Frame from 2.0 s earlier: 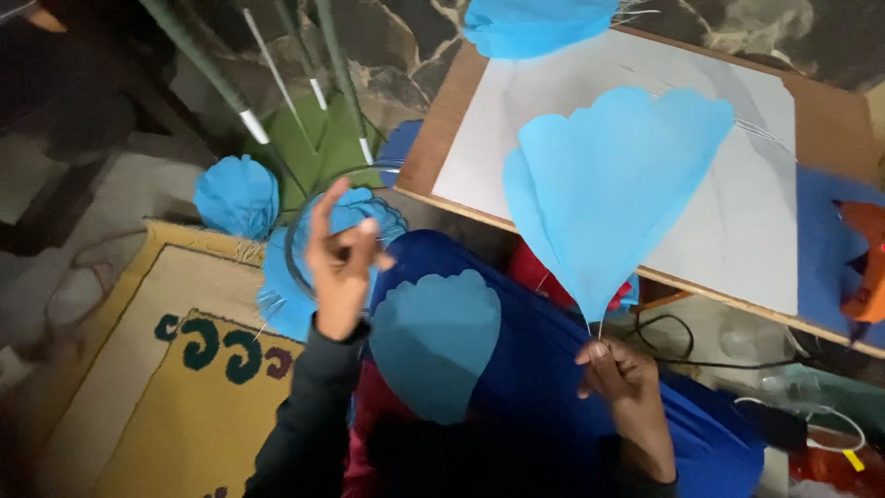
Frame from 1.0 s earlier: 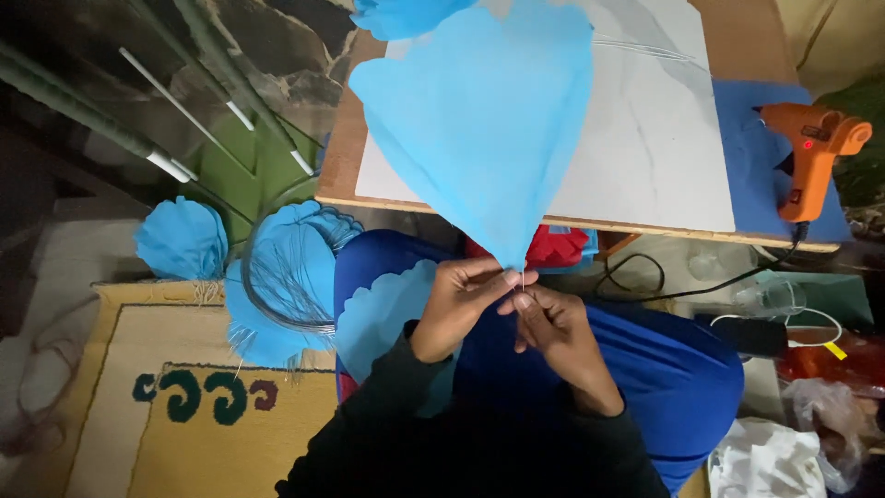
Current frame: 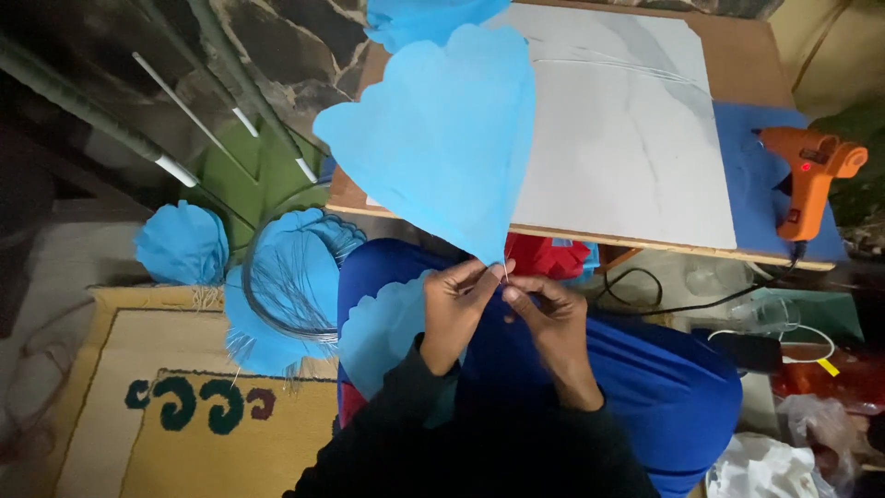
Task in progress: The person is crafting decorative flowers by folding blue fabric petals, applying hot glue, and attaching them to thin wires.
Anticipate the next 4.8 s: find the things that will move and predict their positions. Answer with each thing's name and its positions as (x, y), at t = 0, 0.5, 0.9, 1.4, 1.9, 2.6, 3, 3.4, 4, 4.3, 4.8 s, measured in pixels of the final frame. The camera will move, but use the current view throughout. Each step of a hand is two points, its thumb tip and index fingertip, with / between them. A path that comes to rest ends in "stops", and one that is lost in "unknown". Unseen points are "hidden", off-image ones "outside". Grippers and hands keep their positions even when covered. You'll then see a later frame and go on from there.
folded blue fabric petal with wire stem: (442, 138) (433, 126) (443, 85) (483, 145) (509, 145) (501, 136) (501, 141) stops
left hand: (500, 269)/(511, 260) (448, 310)/(446, 284) (356, 278)/(352, 252) (399, 203)/(398, 175) (534, 222)/(511, 143) (509, 225)/(488, 184) (512, 227)/(486, 196) (516, 206)/(499, 169) (551, 223)/(541, 136) (553, 223)/(539, 130) (553, 196)/(531, 121)
right hand: (505, 291)/(506, 281) (540, 259)/(534, 250) (566, 197)/(558, 195) (622, 191)/(610, 182) (641, 170)/(632, 166) (613, 167)/(614, 157) (612, 169)/(611, 161) (619, 167)/(614, 160) (635, 157)/(625, 143) (633, 151)/(627, 135) (626, 149)/(613, 143)

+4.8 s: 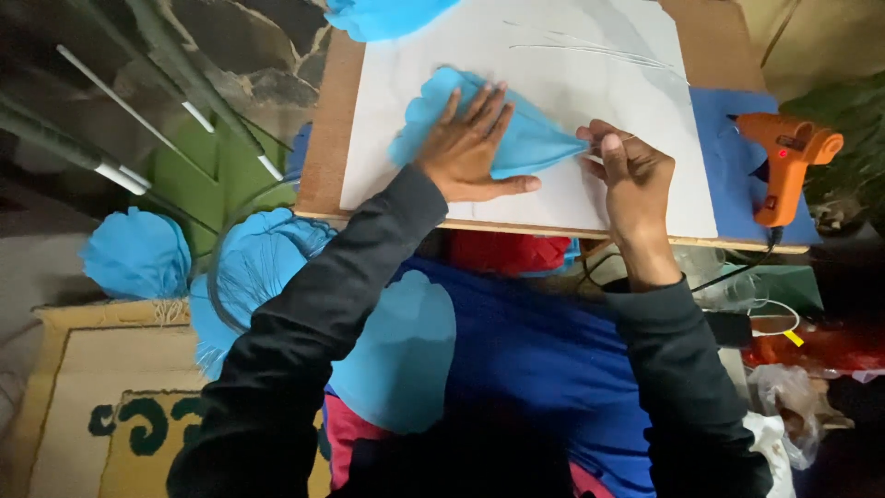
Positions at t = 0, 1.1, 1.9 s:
folded blue fabric petal with wire stem: (481, 131) (490, 140) (451, 103)
left hand: (532, 187)/(507, 106) (483, 120)/(461, 45) (334, 342)/(325, 309)
right hand: (607, 136)/(593, 129) (623, 140)/(608, 133) (585, 136)/(582, 153)

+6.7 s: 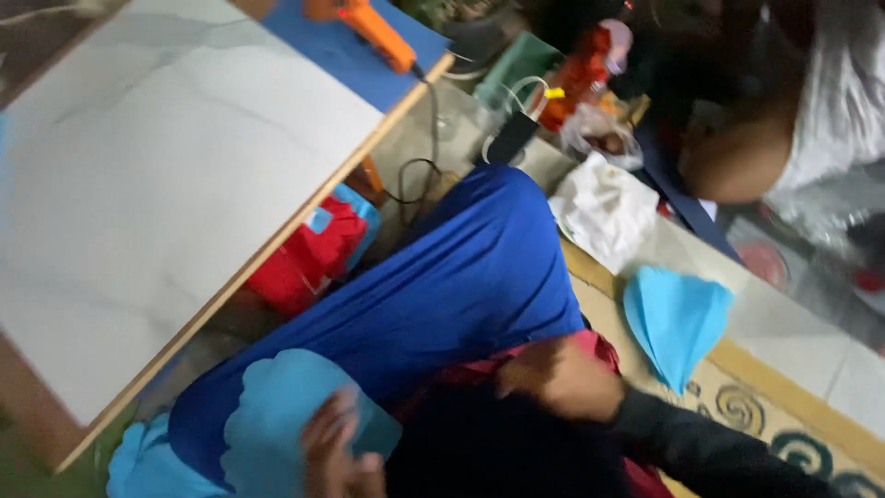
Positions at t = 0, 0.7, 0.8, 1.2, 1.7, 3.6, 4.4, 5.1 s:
flat blue scalloped fabric petal: (290, 415) (290, 415) (290, 415) (290, 415) (290, 415) (290, 415) (290, 415) (302, 450)
left hand: (394, 453)/(378, 404) outside outside outside outside (393, 397)/(390, 372) outside outside
right hand: (513, 394)/(506, 393) (497, 189)/(491, 215) (466, 211)/(457, 230) (400, 387)/(380, 389) (395, 257)/(392, 258) (381, 438)/(352, 420) (397, 309)/(370, 294) (221, 432)/(194, 411)

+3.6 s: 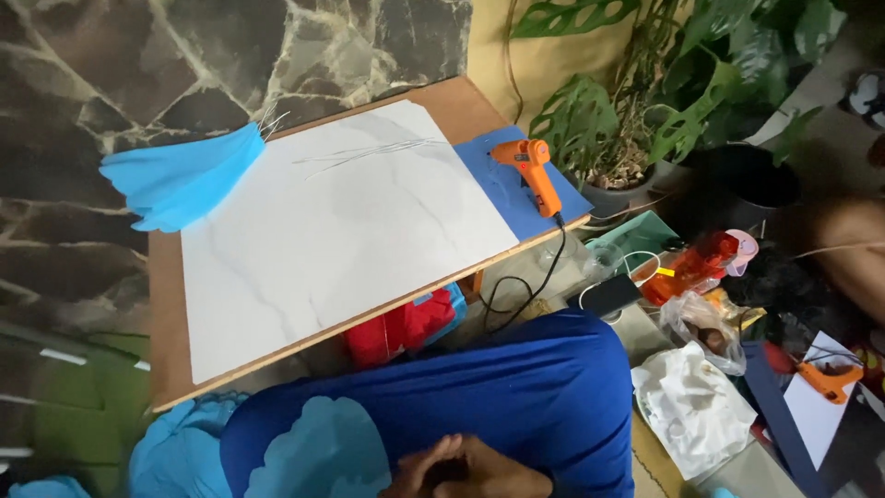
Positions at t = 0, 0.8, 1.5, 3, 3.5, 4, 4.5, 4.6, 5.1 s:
flat blue scalloped fabric petal: (321, 454) (321, 454) (340, 481) (272, 425) (333, 232) (357, 240) (336, 242) stops
left hand: (444, 473)/(450, 448) outside (270, 476)/(246, 462) (202, 475)/(186, 477) (281, 260)/(238, 221) (179, 283)/(144, 245) (8, 384)/(169, 278) (69, 378)/(223, 284) (218, 310)/(216, 339)
right hand: (439, 492)/(416, 465) (486, 391)/(471, 366) (305, 420)/(297, 392) (396, 413)/(392, 414) (412, 220)/(411, 183) (414, 223)/(411, 189) (354, 250)/(351, 221) (309, 321)/(292, 270) (425, 202)/(433, 233)

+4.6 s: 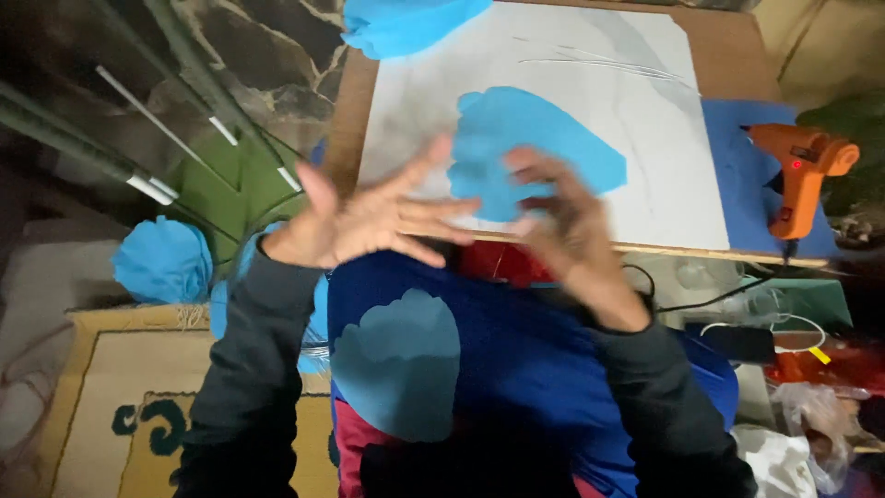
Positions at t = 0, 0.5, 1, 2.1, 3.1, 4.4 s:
thin white wire: hidden hidden (598, 63) hidden (698, 360) (620, 342)
left hand: (303, 168)/(442, 144) (411, 166)/(394, 193) (468, 145)/(469, 114) (466, 135)/(469, 110) (449, 131)/(451, 111) (448, 136)/(449, 114)
right hand: (506, 227)/(511, 164) (669, 158)/(655, 198) (608, 62)/(603, 54) outside (691, 381)/(690, 375) (616, 373)/(612, 356)

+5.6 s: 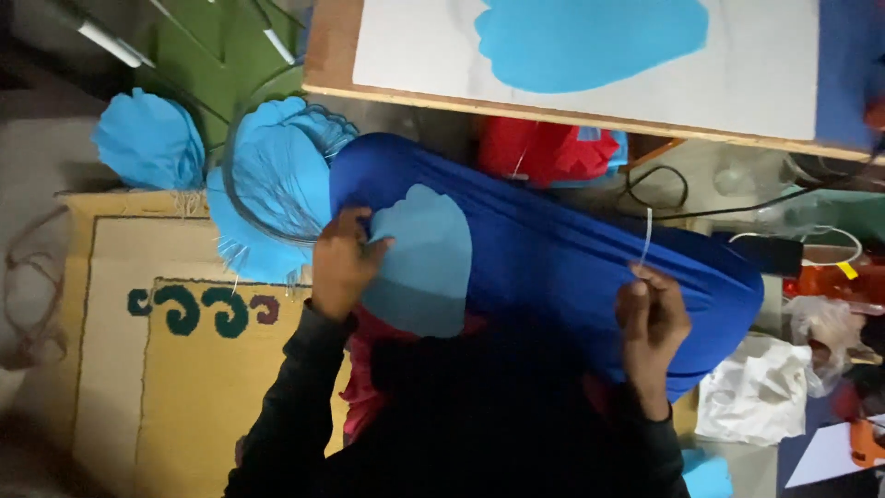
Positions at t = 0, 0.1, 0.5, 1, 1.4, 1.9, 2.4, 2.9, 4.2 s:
thin white wire: (644, 255) (634, 255) (534, 236) (532, 242) (522, 228) (528, 225) (529, 214) (533, 212) (528, 225)
left hand: (392, 247)/(368, 215) (392, 238)/(373, 226) (519, 246)/(540, 222) (516, 221)/(511, 198) (483, 183)/(480, 157) (485, 175)/(487, 154) (506, 194)/(502, 181) (510, 189)/(509, 177) (496, 168)/(493, 150)
right hand: (638, 280)/(628, 271) (633, 284)/(621, 274) (555, 266)/(547, 256) (544, 274)/(541, 254) (553, 279)/(545, 256) (562, 277)/(553, 259) (578, 271)/(570, 249) (572, 271)/(570, 252) (560, 280)/(559, 262)

